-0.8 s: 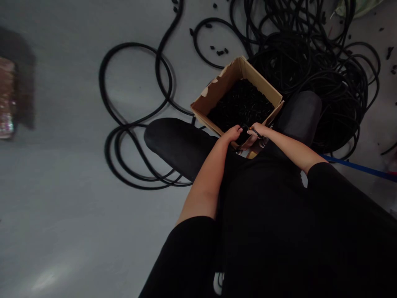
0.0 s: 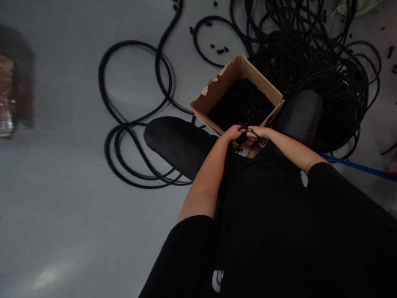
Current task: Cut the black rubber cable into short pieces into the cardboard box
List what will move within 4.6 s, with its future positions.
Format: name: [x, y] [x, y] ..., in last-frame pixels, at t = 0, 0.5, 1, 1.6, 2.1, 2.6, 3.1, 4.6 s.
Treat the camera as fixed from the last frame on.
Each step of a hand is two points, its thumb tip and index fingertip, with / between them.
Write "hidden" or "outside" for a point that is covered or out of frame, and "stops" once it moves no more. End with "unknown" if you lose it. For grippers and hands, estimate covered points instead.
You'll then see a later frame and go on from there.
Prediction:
right hand: [246, 138]/[248, 135] [248, 132]/[251, 135] [246, 138]/[248, 134] [247, 131]/[248, 133] [252, 132]/[252, 135] [249, 137]/[247, 134] stops

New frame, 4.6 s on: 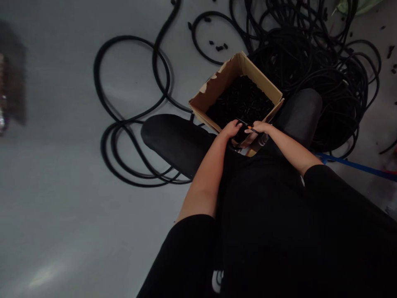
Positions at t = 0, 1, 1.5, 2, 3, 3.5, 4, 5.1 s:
right hand: [246, 135]/[252, 133] [244, 133]/[253, 132] [246, 134]/[254, 134] [240, 135]/[252, 134] [236, 125]/[251, 126] [239, 128]/[252, 128] [237, 130]/[250, 130] [237, 132]/[249, 131]

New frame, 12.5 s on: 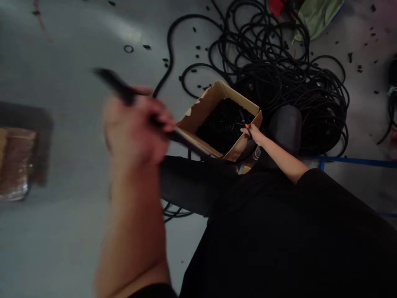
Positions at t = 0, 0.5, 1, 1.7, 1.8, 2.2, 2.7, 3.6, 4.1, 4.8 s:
orange and black scissors: [247, 126] [244, 127] [220, 93] [217, 105] [217, 105] [242, 116] [232, 118] [226, 130] [226, 127] [225, 124]
long black rubber cable: hidden [222, 141] [203, 111] [209, 123] [208, 122] [211, 122] [212, 126] [213, 131] stops
right hand: [235, 129]/[245, 126] [234, 132]/[245, 126] [212, 105]/[219, 93] [221, 115]/[220, 105] [221, 115]/[220, 105] [238, 127]/[241, 114] [228, 132]/[233, 120] [221, 140]/[227, 131] [219, 138]/[229, 129] [216, 133]/[228, 126]

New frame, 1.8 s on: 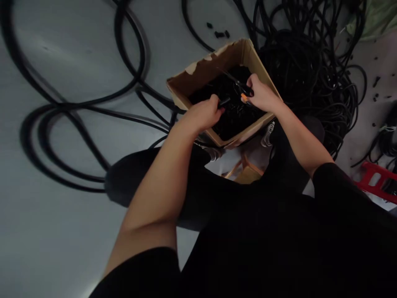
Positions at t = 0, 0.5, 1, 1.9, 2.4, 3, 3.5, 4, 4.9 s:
orange and black scissors: [242, 89] [269, 118] [253, 112] [240, 122] [244, 121] [243, 116] stops
long black rubber cable: [221, 103] [229, 109] [226, 111] [221, 114] [227, 115] [225, 114] [199, 111] [184, 111] [186, 118]
left hand: [224, 114]/[221, 108] [232, 117]/[231, 110] unknown
right hand: [242, 102]/[245, 89] [259, 129]/[268, 116] [243, 127]/[253, 115] [231, 133]/[240, 123] [231, 132]/[245, 123] [230, 123]/[245, 120] [232, 120]/[246, 120] [230, 125]/[244, 117] [233, 126]/[243, 120]

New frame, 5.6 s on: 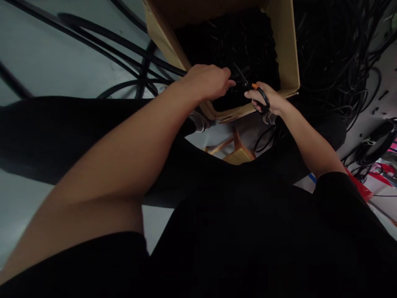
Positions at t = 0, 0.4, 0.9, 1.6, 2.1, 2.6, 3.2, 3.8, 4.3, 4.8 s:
orange and black scissors: [253, 88] [254, 86] [250, 87] [252, 88] [253, 86] [251, 88] [248, 91] [250, 87] [248, 91] [247, 95]
long black rubber cable: [182, 74] [176, 61] [173, 77] [184, 60] [186, 59] [183, 61] [190, 75] [190, 74] [189, 76] [183, 76]
left hand: [242, 86]/[234, 81] [229, 74]/[226, 69] [228, 76]/[219, 74] [228, 77]/[232, 71] [231, 77]/[238, 72] [227, 73]/[227, 63] [236, 83]/[235, 82] [236, 83]/[237, 82] [243, 90]/[240, 85] [231, 81]/[230, 65]

